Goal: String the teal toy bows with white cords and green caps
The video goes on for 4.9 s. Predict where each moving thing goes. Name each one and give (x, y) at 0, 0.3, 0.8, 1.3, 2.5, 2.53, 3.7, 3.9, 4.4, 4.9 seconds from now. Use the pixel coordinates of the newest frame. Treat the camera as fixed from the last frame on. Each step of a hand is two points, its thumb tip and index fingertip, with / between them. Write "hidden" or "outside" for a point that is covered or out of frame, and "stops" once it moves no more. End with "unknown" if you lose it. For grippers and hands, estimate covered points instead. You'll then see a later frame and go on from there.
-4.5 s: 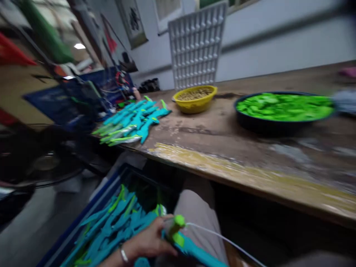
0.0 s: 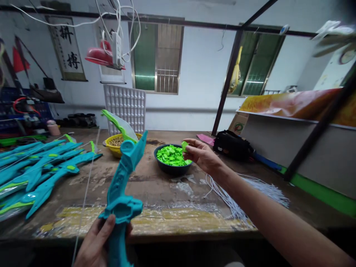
teal toy bow with green tips: hidden (146, 213) (154, 227) (155, 225) (111, 204) (112, 204) (115, 218) (124, 222) (135, 231) (135, 233)
small green cap: (185, 147) (167, 199) (161, 228) (165, 228) hidden hidden hidden hidden hidden hidden
small green cap: hidden hidden hidden hidden hidden hidden hidden (128, 221) (136, 228) (138, 230)
right hand: (185, 147)/(184, 142) (171, 200)/(167, 187) (167, 223)/(162, 235) (168, 229)/(166, 200) (177, 158)/(179, 156) (177, 158)/(179, 156) unknown

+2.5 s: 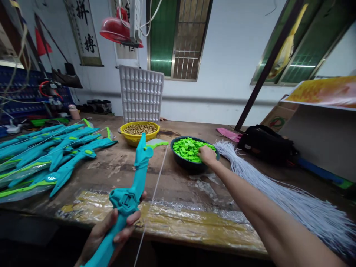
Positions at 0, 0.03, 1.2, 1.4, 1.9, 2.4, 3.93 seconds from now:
teal toy bow with green tips: (126, 202) (127, 201) (130, 218) (140, 225) (153, 239) (154, 243) outside
small green cap: hidden hidden hidden (146, 229) (155, 238) (158, 243) outside
left hand: (117, 207)/(134, 196) (119, 207)/(135, 196) (122, 216)/(146, 220) (134, 219)/(146, 251) (147, 235)/(159, 237) (155, 255)/(161, 240) outside

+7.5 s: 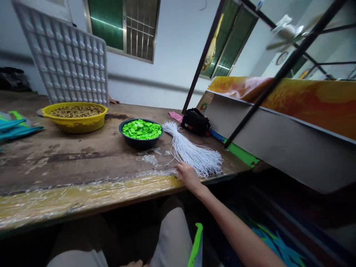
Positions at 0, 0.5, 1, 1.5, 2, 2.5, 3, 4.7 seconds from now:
teal toy bow with green tips: hidden hidden outside outside (187, 266) (199, 243) (200, 241) outside
white cord: (172, 159) (167, 162) (177, 265) outside outside (209, 224) (208, 224) outside
right hand: (173, 171)/(173, 169) (152, 183)/(154, 181) (211, 256)/(208, 249) (228, 257)/(222, 256) (221, 239)/(216, 244) (217, 233)/(210, 230) (215, 233)/(209, 231) outside/(42, 265)

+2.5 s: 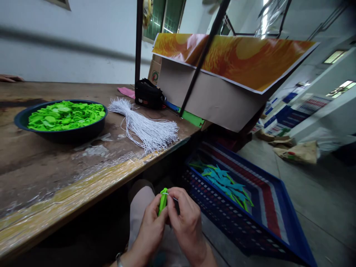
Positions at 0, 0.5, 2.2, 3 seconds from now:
teal toy bow with green tips: (161, 211) (163, 209) hidden outside

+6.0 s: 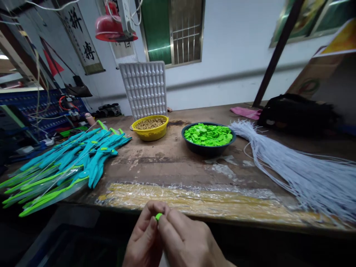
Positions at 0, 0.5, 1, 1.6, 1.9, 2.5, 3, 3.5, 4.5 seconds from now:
teal toy bow with green tips: (159, 220) (169, 229) (178, 239) (185, 249) (183, 251) (190, 259) outside outside outside
white cord: (171, 242) (193, 237) (198, 242) (203, 247) (201, 250) (197, 240) (203, 249) (204, 265) outside
right hand: (165, 228)/(156, 226) (185, 193)/(183, 205) (187, 214)/(182, 221) (183, 216)/(189, 218) (181, 215)/(188, 220) (196, 222)/(191, 231) (195, 219)/(196, 231) (197, 226)/(194, 237) (196, 230)/(191, 229)

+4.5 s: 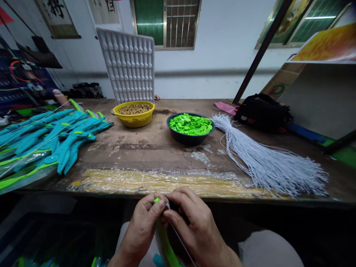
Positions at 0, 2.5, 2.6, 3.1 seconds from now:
teal toy bow with green tips: (166, 251) outside outside outside
small green cap: hidden (201, 119) (196, 126) outside
white cord: (180, 239) (154, 231) (149, 231) (110, 261)
left hand: (165, 199)/(166, 207) outside/(162, 260) outside/(158, 266) outside
right hand: (171, 206)/(166, 206) (200, 113)/(198, 110) (196, 123)/(195, 122) outside

